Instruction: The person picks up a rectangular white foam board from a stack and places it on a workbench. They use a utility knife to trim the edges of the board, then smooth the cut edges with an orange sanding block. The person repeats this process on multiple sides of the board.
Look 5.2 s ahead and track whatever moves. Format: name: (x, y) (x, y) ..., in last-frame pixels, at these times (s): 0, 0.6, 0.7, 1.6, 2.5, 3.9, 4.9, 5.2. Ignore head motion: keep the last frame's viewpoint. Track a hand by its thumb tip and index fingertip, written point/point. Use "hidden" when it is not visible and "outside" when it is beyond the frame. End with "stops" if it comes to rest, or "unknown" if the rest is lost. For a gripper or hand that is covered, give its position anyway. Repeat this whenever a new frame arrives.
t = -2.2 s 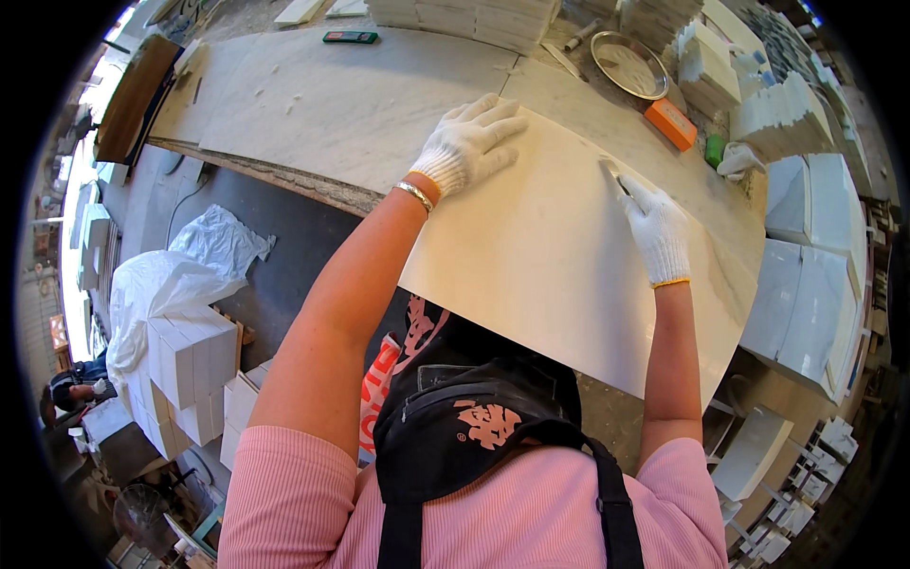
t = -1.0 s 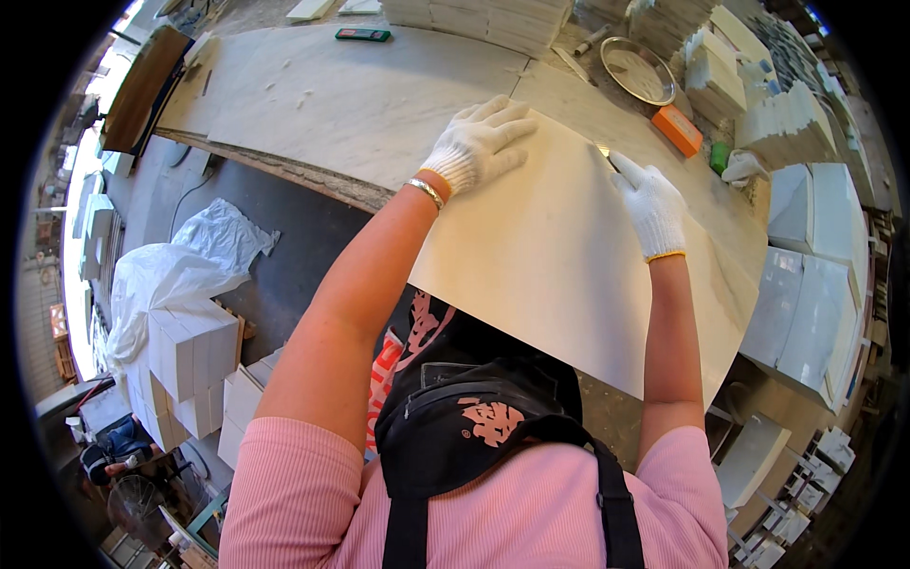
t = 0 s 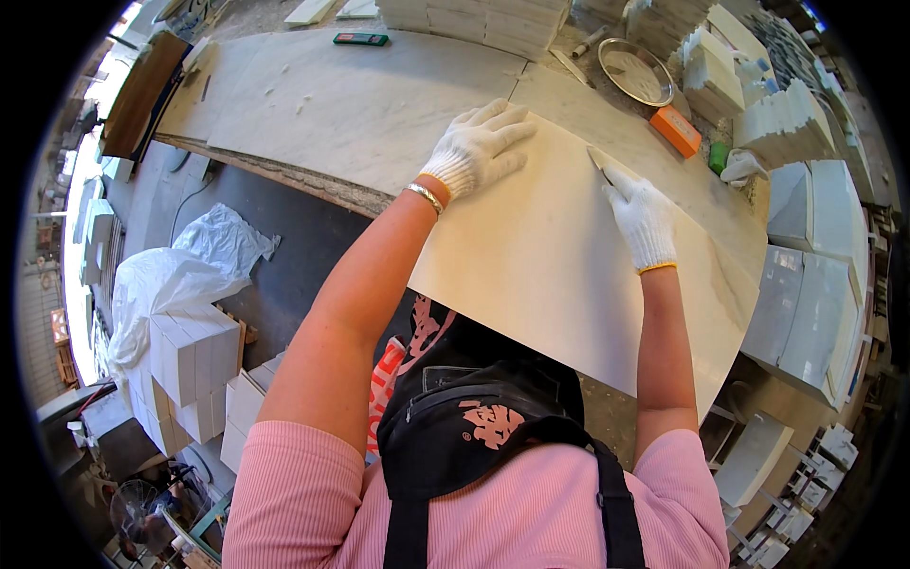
flat metal knife blade: (600, 166) (600, 165) (601, 166) hidden (661, 104) stops
right hand: (608, 188)/(607, 169) (609, 189)/(609, 171) (611, 192)/(610, 174) (650, 94)/(656, 96) (679, 104)/(686, 107) (654, 198)/(656, 182) (646, 193)/(648, 177) (646, 192)/(648, 177)

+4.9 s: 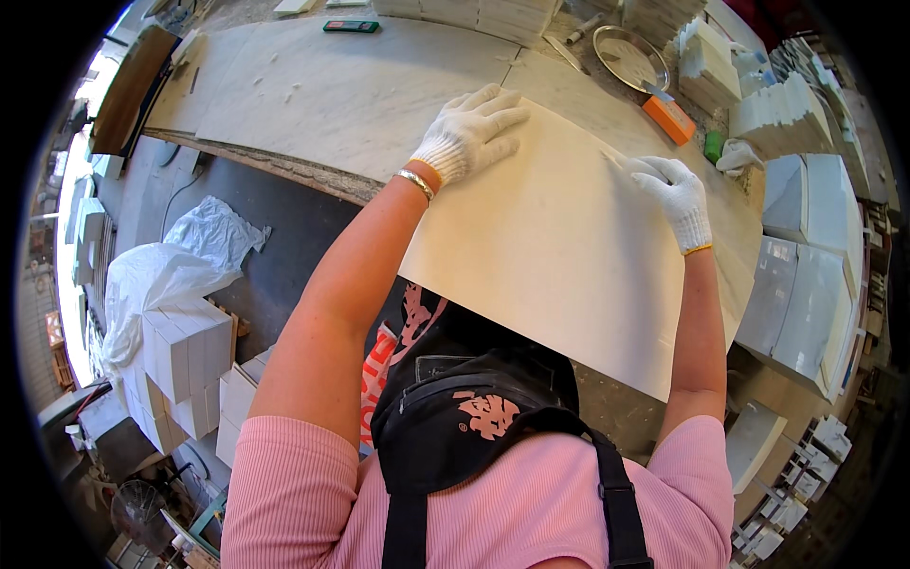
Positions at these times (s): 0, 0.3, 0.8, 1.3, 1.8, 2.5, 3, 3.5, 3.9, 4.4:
small translucent squeeze bottle: (640, 169) (635, 167) (638, 162) (625, 151) (618, 150) (616, 149) (618, 148) (616, 146) (658, 138) (716, 130)
right hand: (640, 180)/(642, 164) (641, 180)/(643, 164) (641, 174)/(641, 161) (626, 163)/(624, 148) (622, 161)/(626, 146) (623, 160)/(625, 146) (624, 159)/(625, 144) (625, 158)/(624, 144) (662, 150)/(661, 137) (713, 134)/(719, 132)

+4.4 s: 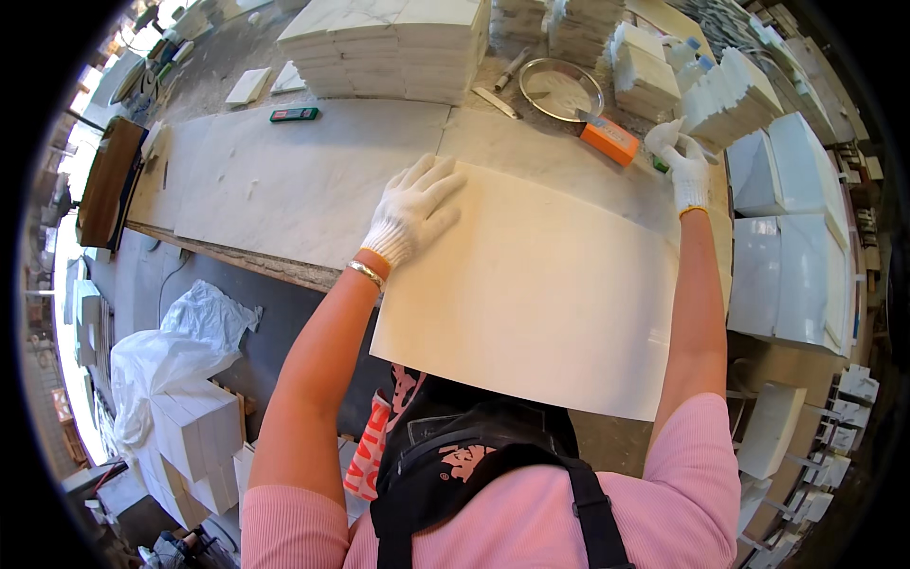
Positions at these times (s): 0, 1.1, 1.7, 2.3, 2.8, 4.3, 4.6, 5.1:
flat metal knife blade: (590, 118) (590, 118) (589, 109) (575, 112) (585, 138) (595, 185) stops
left hand: (453, 211)/(456, 177) (455, 211)/(459, 178) (456, 209)/(460, 177) (454, 212)/(459, 178) (456, 208)/(460, 177) (456, 206)/(460, 174) (461, 214)/(465, 182) (524, 213)/(531, 176)
right hand: (660, 142)/(666, 137) (655, 122)/(661, 109) (603, 109)/(602, 104) (591, 112)/(589, 107) (611, 147)/(605, 139) (618, 198)/(614, 185) (621, 203)/(620, 190) (616, 207)/(615, 193)

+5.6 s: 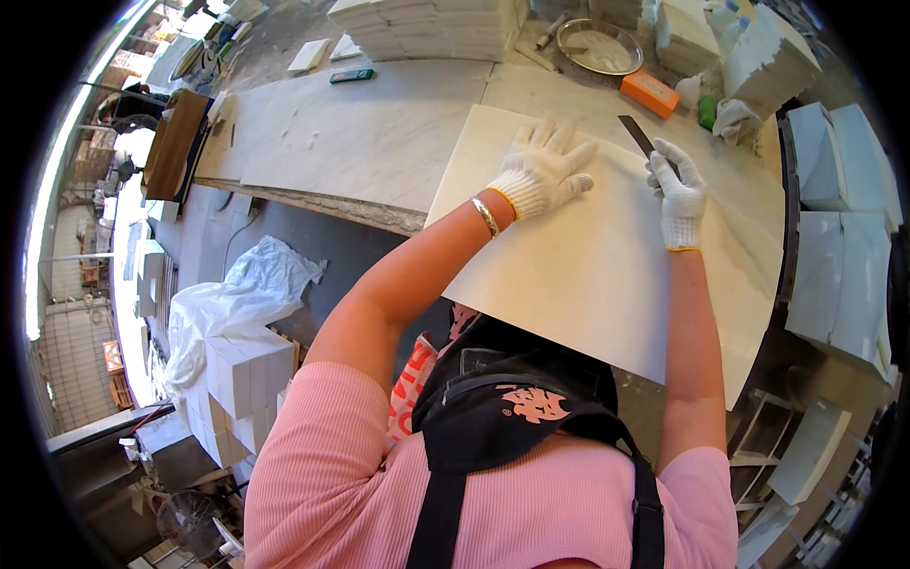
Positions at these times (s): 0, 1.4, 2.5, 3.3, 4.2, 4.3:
flat metal knife blade: (638, 138) (633, 167) (613, 168) (602, 160) stops
left hand: (588, 182)/(589, 143) (515, 127)/(502, 98) stops
right hand: (655, 157)/(655, 143) (648, 182)/(653, 172) (609, 170)/(613, 145) (599, 161)/(603, 139) stops

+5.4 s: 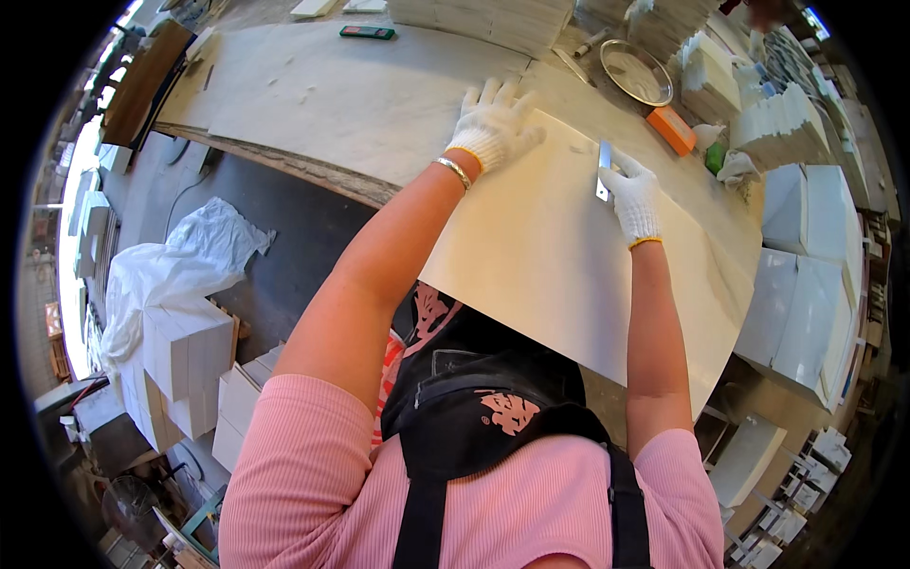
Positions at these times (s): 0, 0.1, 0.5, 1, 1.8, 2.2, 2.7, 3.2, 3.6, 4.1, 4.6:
flat metal knife blade: (603, 171) (603, 172) (600, 167) (604, 170) (583, 153) (701, 239) (658, 207) (634, 166) (629, 166) (630, 164) (626, 148)
left hand: (539, 131)/(530, 95) (538, 133)/(530, 97) (538, 131)/(528, 95) (540, 133)/(532, 98) (540, 130)/(534, 96) (598, 200)/(602, 156) (454, 96)/(424, 64) (515, 162)/(499, 112) (447, 225)/(425, 206) (453, 222)/(434, 256) (452, 231)/(436, 260)
right hand: (601, 166)/(604, 148) (600, 169)/(604, 150) (599, 167)/(601, 147) (602, 169)/(604, 152) (588, 154)/(589, 136) (697, 236)/(700, 218) (664, 210)/(659, 190) (637, 163)/(623, 157) (634, 162)/(623, 159) (634, 161)/(620, 155) (625, 139)/(614, 138)

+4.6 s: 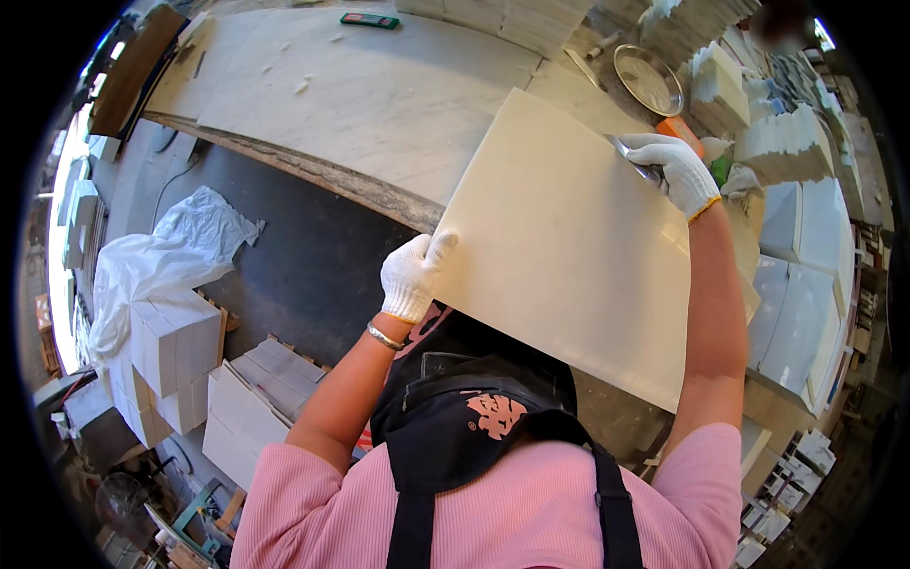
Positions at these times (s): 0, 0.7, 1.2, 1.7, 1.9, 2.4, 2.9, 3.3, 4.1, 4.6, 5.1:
flat metal knife blade: (634, 158) (623, 149) (615, 148) (619, 150) (612, 144) (648, 166) (631, 104) (665, 98) (658, 104) stops
orange sanding block: (680, 135) (680, 135) (680, 135) (680, 135) (680, 135) (680, 135) (680, 135) (680, 135) (679, 135) (640, 144) (657, 162)
right hand: (635, 149)/(622, 146) (628, 148)/(616, 142) (618, 143)/(610, 140) (621, 146)/(613, 139) (618, 140)/(610, 133) (653, 158)/(642, 157) (644, 105)/(630, 96) (668, 103)/(667, 101) (677, 150)/(691, 139) (645, 159)/(634, 131) (659, 180)/(647, 147)

